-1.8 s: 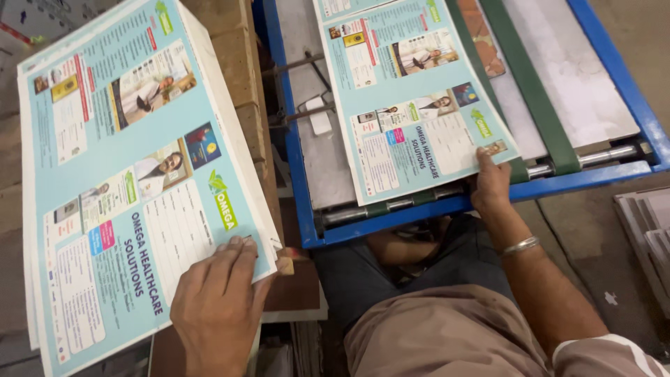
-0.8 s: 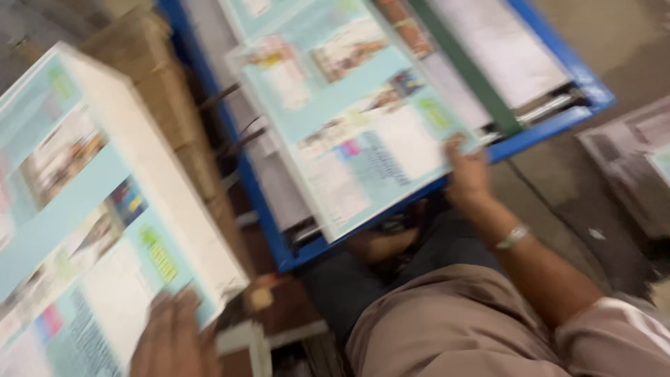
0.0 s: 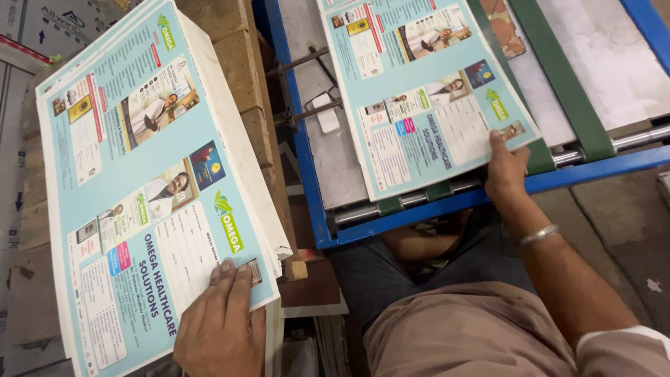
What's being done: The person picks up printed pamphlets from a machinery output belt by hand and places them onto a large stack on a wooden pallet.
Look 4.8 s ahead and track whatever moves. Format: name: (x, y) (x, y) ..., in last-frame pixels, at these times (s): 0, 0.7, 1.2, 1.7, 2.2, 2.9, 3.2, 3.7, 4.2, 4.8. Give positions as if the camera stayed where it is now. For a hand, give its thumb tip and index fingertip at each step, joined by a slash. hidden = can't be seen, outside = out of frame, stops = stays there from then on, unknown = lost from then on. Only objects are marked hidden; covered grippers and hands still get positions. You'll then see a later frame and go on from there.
light blue printed pamphlet sheet: (424, 84) (404, 32) (404, 32) hidden hidden hidden hidden hidden hidden hidden
light blue printed pamphlet sheet: (144, 188) (248, 176) (446, 108) (423, 96) (378, 8) (378, 8) (378, 8) hidden hidden hidden
light blue printed pamphlet sheet: hidden (147, 182) (147, 182) (147, 182) (130, 193) (436, 104) (445, 135) (420, 81) (396, 30) (396, 30)
light blue printed pamphlet sheet: hidden hidden hidden hidden (157, 180) (157, 180) (157, 180) (157, 180) (228, 181) (431, 113)
left hand: (258, 296)/(244, 270) (369, 273)/(351, 237) (241, 277)/(235, 250) (248, 288)/(240, 264) (192, 288)/(180, 255) (246, 263)/(236, 240) (250, 279)/(243, 259) (264, 283)/(247, 256) (354, 261)/(341, 226) (257, 269)/(253, 246)
right hand: (496, 133)/(504, 132) (386, 243)/(364, 219) (534, 163)/(540, 155) (499, 143)/(511, 140) (436, 170)/(420, 164) (519, 160)/(525, 155) (529, 210)/(535, 198) (479, 136)/(475, 134) (401, 251)/(367, 210) (528, 173)/(536, 161)

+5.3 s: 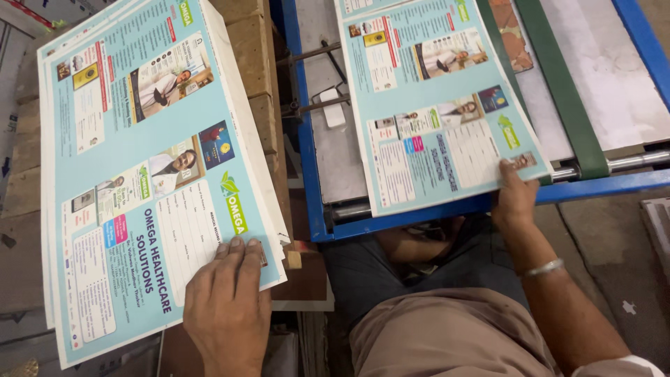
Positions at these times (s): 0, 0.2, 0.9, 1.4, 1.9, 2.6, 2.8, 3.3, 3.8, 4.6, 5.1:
light blue printed pamphlet sheet: (438, 105) (433, 64) (433, 64) (433, 64) (433, 64) hidden hidden hidden hidden hidden hidden
light blue printed pamphlet sheet: (152, 173) (143, 177) (359, 117) (452, 149) (433, 93) (424, 16) (424, 16) hidden hidden hidden hidden
light blue printed pamphlet sheet: hidden hidden (147, 180) (147, 180) (147, 180) (285, 130) (418, 97) (446, 134) (420, 1) stops
light blue printed pamphlet sheet: hidden hidden hidden hidden hidden (153, 165) (153, 165) (153, 165) (160, 152) (368, 117) (454, 131)
left hand: (260, 277)/(253, 243) (216, 290)/(216, 255) (296, 270)/(266, 234) (260, 267)/(256, 248) (261, 290)/(248, 250) (328, 279)/(299, 237) (253, 275)/(238, 240) (235, 275)/(227, 244) (247, 270)/(232, 241) (247, 256)/(216, 227) (238, 256)/(230, 238)
right hand: (505, 163)/(511, 155) (481, 166)/(469, 164) (482, 163)/(477, 157) (540, 223)/(545, 214) (497, 154)/(501, 152) (410, 194)/(404, 180) (509, 159)/(515, 155) (530, 205)/(537, 198) (467, 170)/(458, 167) (481, 168)/(481, 152) (553, 214)/(556, 200)

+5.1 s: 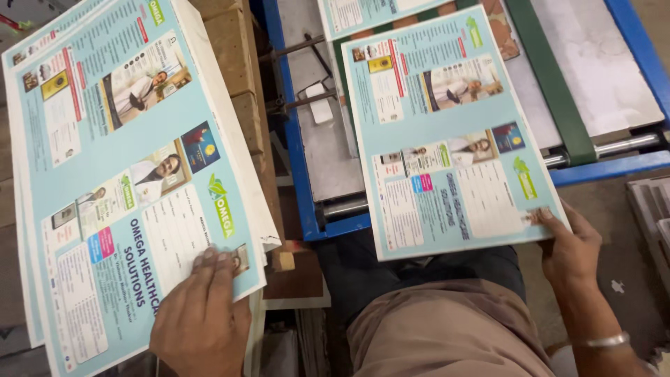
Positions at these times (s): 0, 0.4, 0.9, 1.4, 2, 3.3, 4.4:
light blue printed pamphlet sheet: (445, 134) (419, 85) (420, 32) (420, 32) (420, 32) hidden hidden
light blue printed pamphlet sheet: (131, 188) (131, 188) (99, 189) (341, 116) (425, 108) outside hidden
light blue printed pamphlet sheet: hidden hidden (135, 186) (135, 186) (135, 186) (428, 115) (403, 48)
light blue printed pamphlet sheet: hidden hidden hidden hidden hidden (147, 141) (111, 191)
left hand: (227, 273)/(218, 256) (241, 273)/(227, 253) (178, 296)/(164, 258) (294, 286)/(264, 249) (248, 274)/(243, 252) (268, 268)/(257, 238) (184, 300)/(166, 258)
right hand: (544, 210)/(546, 195) (505, 123)/(505, 115) (458, 161)/(450, 152) (458, 164)/(460, 149) (494, 167)/(504, 161) (512, 174)/(515, 165) (440, 167)/(425, 163)

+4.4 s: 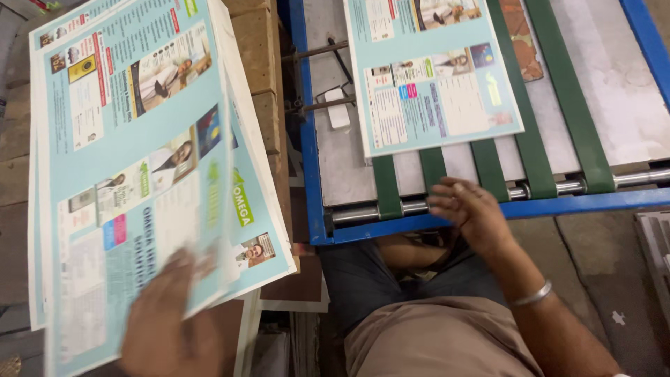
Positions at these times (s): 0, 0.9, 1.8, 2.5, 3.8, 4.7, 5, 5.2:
light blue printed pamphlet sheet: (136, 183) (457, 138) (432, 60) (432, 60) hidden hidden hidden hidden
light blue printed pamphlet sheet: (249, 215) (249, 215) (206, 176) (464, 121) (457, 52) (457, 52) (457, 52) hidden
light blue printed pamphlet sheet: hidden hidden (72, 223) (72, 223) (306, 140) (450, 126) (437, 95) (421, 6)
left hand: (198, 298)/(184, 254) (256, 276)/(253, 250) (283, 269)/(286, 227) (251, 268)/(247, 242) (399, 300)/(388, 251) (256, 286)/(259, 258) (263, 293)/(258, 258) (271, 297)/(261, 255)
right hand: (458, 184)/(442, 178) (541, 214)/(551, 201) (425, 227)/(401, 209) (548, 195)/(554, 184) (414, 242)/(403, 212) (512, 207)/(521, 196) (488, 165)/(485, 163) (473, 224)/(454, 222)

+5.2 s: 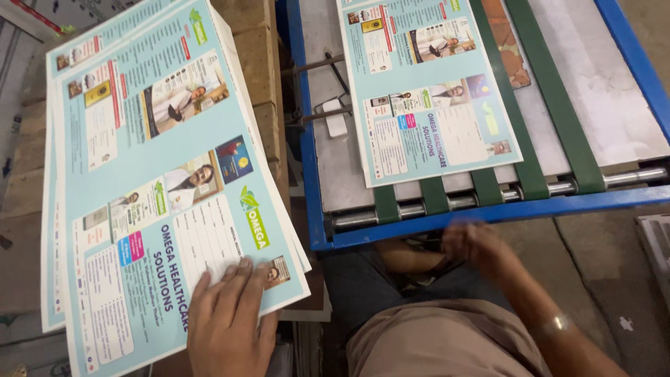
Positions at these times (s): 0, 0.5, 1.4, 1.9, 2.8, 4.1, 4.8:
light blue printed pamphlet sheet: (173, 194) (126, 191) (443, 136) (417, 76) (417, 76) hidden hidden
light blue printed pamphlet sheet: hidden (220, 201) (220, 201) (170, 194) (457, 130) (357, 5) (357, 5)
light blue printed pamphlet sheet: hidden hidden hidden hidden (157, 186) (270, 166) (440, 144)
left hand: (272, 306)/(262, 264) (153, 292)/(153, 268) (247, 280)/(241, 260) (254, 307)/(243, 269) (263, 269)/(256, 240) (398, 273)/(383, 234) (261, 286)/(255, 262)
right hand: (470, 231)/(451, 229) (444, 267)/(450, 264) (517, 208)/(520, 199) (479, 148)/(473, 148) (529, 194)/(541, 182) (408, 232)/(388, 208) (522, 211)/(530, 203)

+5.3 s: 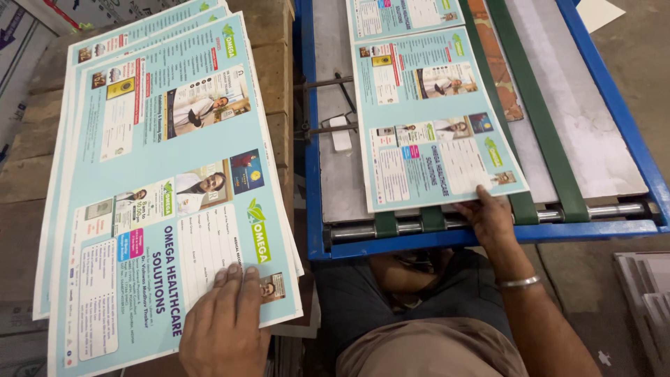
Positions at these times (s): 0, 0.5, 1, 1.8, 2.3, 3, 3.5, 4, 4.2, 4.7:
light blue printed pamphlet sheet: (431, 120) (426, 75) (426, 75) (426, 75) hidden hidden hidden hidden hidden hidden
light blue printed pamphlet sheet: (173, 194) (236, 185) (429, 137) (434, 117) (407, 26) (407, 26) (407, 26) hidden hidden hidden
light blue printed pamphlet sheet: hidden (169, 184) (169, 184) (169, 184) (224, 161) (446, 172) (446, 131) (450, 74) stops
light blue printed pamphlet sheet: hidden hidden hidden hidden (101, 183) (101, 183) (101, 183) (159, 180) (169, 185) (285, 160)
left hand: (247, 305)/(250, 273) (345, 277)/(340, 238) (264, 282)/(264, 246) (270, 298)/(263, 262) (314, 285)/(303, 244) (270, 277)/(259, 241) (245, 297)/(237, 261) (205, 293)/(207, 264) (209, 291)/(209, 262) (373, 293)/(363, 248)
right hand: (480, 186)/(473, 186) (407, 277)/(374, 246) (521, 200)/(524, 188) (494, 179)/(493, 176) (392, 263)/(370, 232) (506, 248)/(510, 240) (497, 186)/(506, 182) (459, 191)/(450, 189) (401, 253)/(376, 238) (397, 239)/(381, 216)

